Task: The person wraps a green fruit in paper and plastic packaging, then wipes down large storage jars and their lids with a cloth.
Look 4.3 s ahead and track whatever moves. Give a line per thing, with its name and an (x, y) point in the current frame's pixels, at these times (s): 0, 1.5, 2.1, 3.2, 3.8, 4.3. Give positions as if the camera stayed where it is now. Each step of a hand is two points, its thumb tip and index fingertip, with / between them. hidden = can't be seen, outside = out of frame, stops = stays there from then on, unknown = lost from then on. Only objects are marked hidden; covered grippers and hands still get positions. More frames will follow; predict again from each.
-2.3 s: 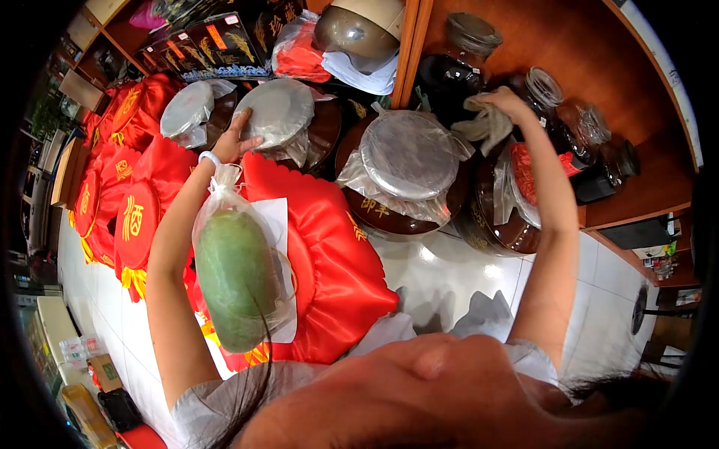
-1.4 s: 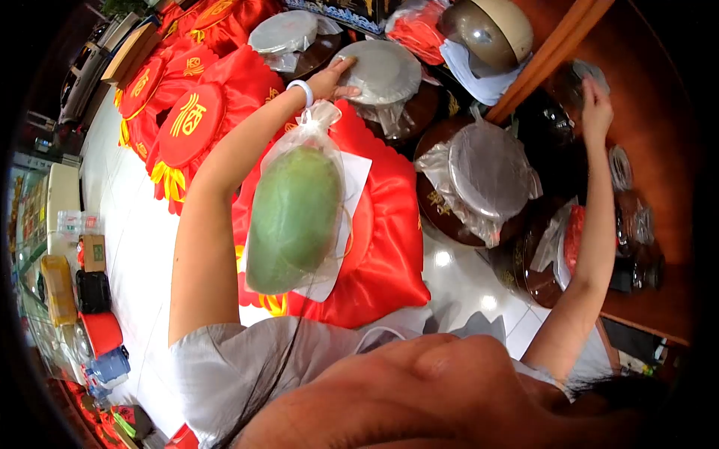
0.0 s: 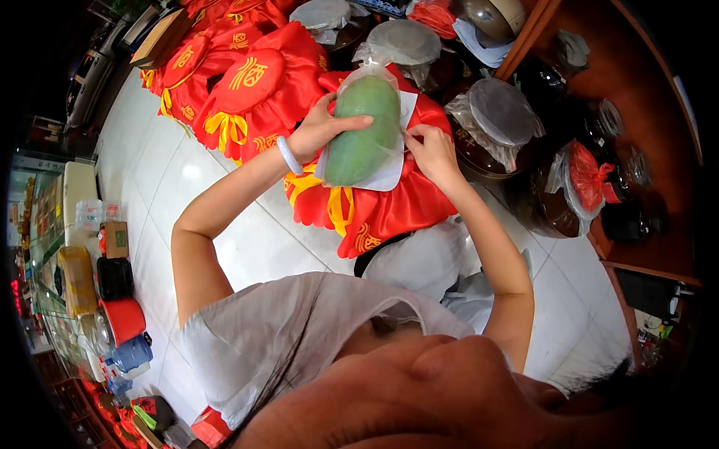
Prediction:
green fruit in clear plastic bag: (364, 129) (506, 102) (503, 97) (497, 90) stops
white paper sheet: (391, 152) (512, 128) (514, 123) stops
left hand: (371, 119)/(352, 100) (521, 101)/(503, 71) (527, 99)/(491, 66) (512, 90)/(481, 64) (524, 97)/(485, 63) (518, 91)/(481, 61)
right hand: (408, 138)/(412, 137) (532, 121)/(531, 122) (536, 131)/(534, 130) (573, 98)/(573, 98) (510, 137)/(508, 136) (565, 116)/(561, 117)

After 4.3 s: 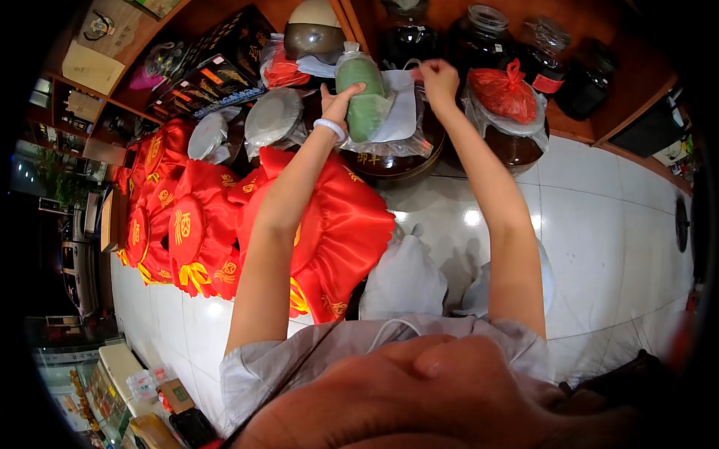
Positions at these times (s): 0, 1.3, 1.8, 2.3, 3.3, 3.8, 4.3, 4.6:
green fruit in clear plastic bag: (362, 97) (382, 97) (378, 99) (370, 98) stops
knotted red plastic bag: (503, 93) (503, 93) (503, 93) (516, 80) (557, 74) (512, 98) stops
left hand: (363, 86)/(326, 86) (378, 76)/(348, 72) (391, 62)/(379, 56) (487, 114)/(478, 116) (474, 151)/(467, 151) (474, 159)/(465, 163) (478, 141)/(477, 146) (481, 140)/(481, 144)
right hand: (423, 64)/(423, 68) (514, 137)/(515, 139) (552, 104)/(553, 104) (519, 66)/(518, 60) (562, 60)/(557, 53) (511, 88)/(503, 75) (548, 103)/(541, 99) (544, 106)/(540, 97)

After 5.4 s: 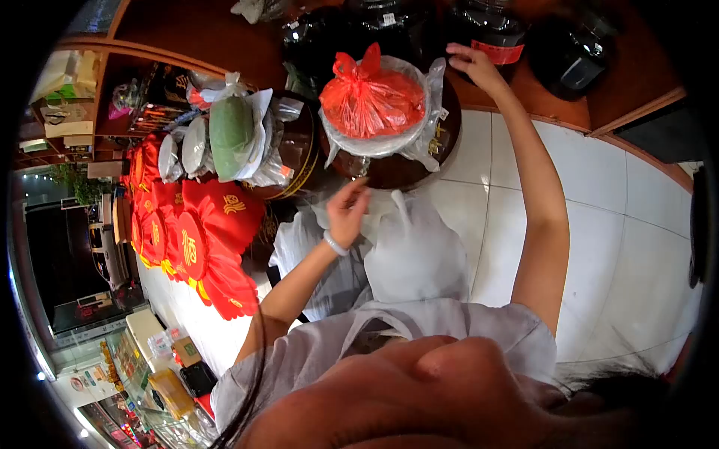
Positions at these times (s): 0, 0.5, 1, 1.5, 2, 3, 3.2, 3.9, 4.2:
left hand: (368, 195)/(364, 178) (336, 166)/(328, 161) (333, 158)/(322, 153) (326, 138)/(320, 137) (339, 159)/(327, 157) (334, 160)/(328, 159) (335, 159)/(327, 159) (328, 151)/(325, 150) (322, 145)/(321, 142)
right hand: (451, 62)/(447, 48) (429, 60)/(422, 59) (446, 74)/(442, 68) (466, 110)/(464, 99) (461, 115)/(461, 106) (463, 121)/(449, 111) (459, 121)/(447, 109) (444, 137)/(437, 126) (455, 139)/(452, 128)

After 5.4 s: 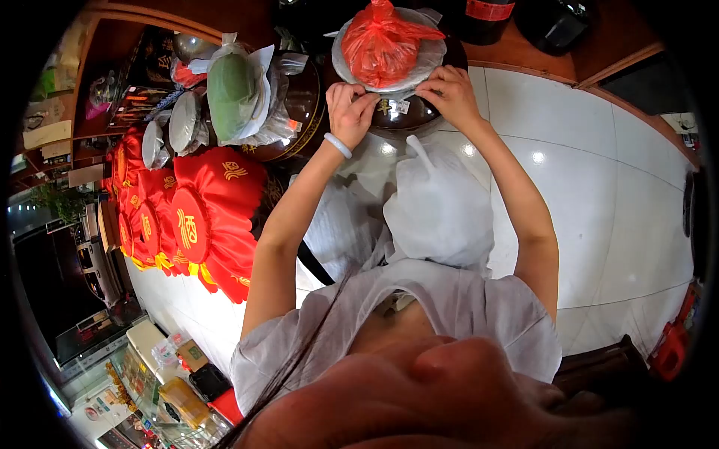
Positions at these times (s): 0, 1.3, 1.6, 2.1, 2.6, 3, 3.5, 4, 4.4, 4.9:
brown ceramic jar with plastic-covered lid: (395, 79) (395, 77) (395, 76) (405, 76) (408, 79) (399, 79) (406, 72) (416, 62) (403, 71) (385, 71)
left hand: (374, 102)/(375, 96) (345, 113)/(346, 110) (338, 111)/(345, 108) (340, 117)/(365, 115) (337, 115)/(364, 110) (332, 113)/(356, 115) unknown
right hand: (421, 93)/(422, 90) (468, 86)/(465, 79) (473, 89)/(460, 81) (460, 100)/(446, 107) (458, 101)/(442, 108) (486, 85)/(478, 86) (475, 64)/(468, 61) (467, 68)/(467, 62) (464, 66)/(460, 63) (359, 9)/(357, 8)

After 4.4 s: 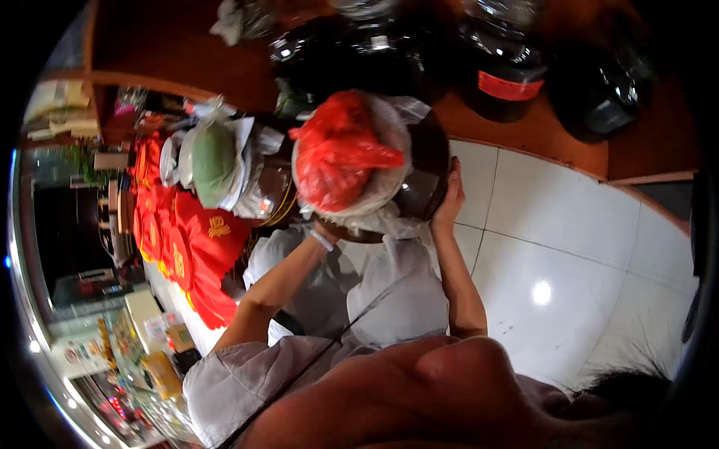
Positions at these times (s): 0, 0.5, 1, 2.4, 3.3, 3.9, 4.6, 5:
grey-green wiping cloth: (230, 21) (230, 21) (230, 21) (230, 21) (230, 21) (230, 21) (216, 18) (487, 109)
knotted red plastic bag: (339, 152) (331, 156) (349, 107) (239, 229) (244, 244) (242, 225) (227, 238) (254, 92)
brown ceramic jar with plastic-covered lid: (376, 168) (351, 176) stops
right hand: (449, 172)/(452, 160) (298, 122)/(310, 106) (335, 96)/(326, 70) (300, 247)/(310, 208) (232, 259)/(223, 226) outside (220, 15)/outside (530, 121)/(501, 87)

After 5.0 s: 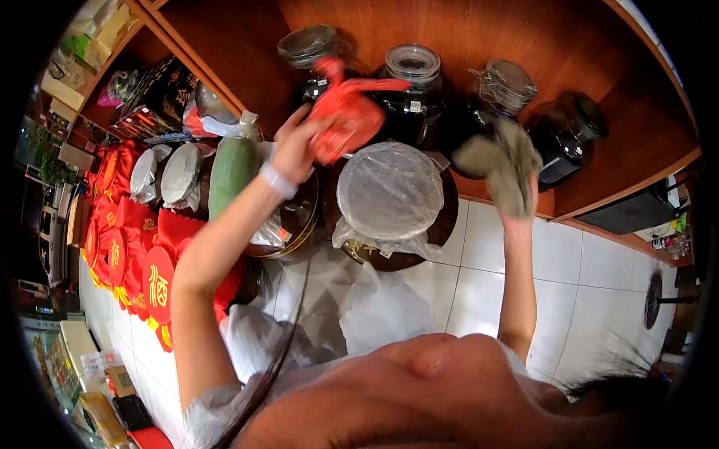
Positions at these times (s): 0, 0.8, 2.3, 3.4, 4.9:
grey-green wiping cloth: (502, 165) (409, 159) (410, 143) (462, 132) (305, 169)
knotted red plastic bag: (345, 116) (411, 62) stops
left hand: (326, 122)/(316, 107) (386, 60)/(364, 41) (311, 265)/(314, 251) (308, 268)/(314, 257) (292, 259)/(295, 246)
right hand: (531, 171)/(513, 152) (420, 186)/(416, 163) (408, 144)/(406, 137) (503, 111)/(471, 109) (322, 179)/(320, 173)

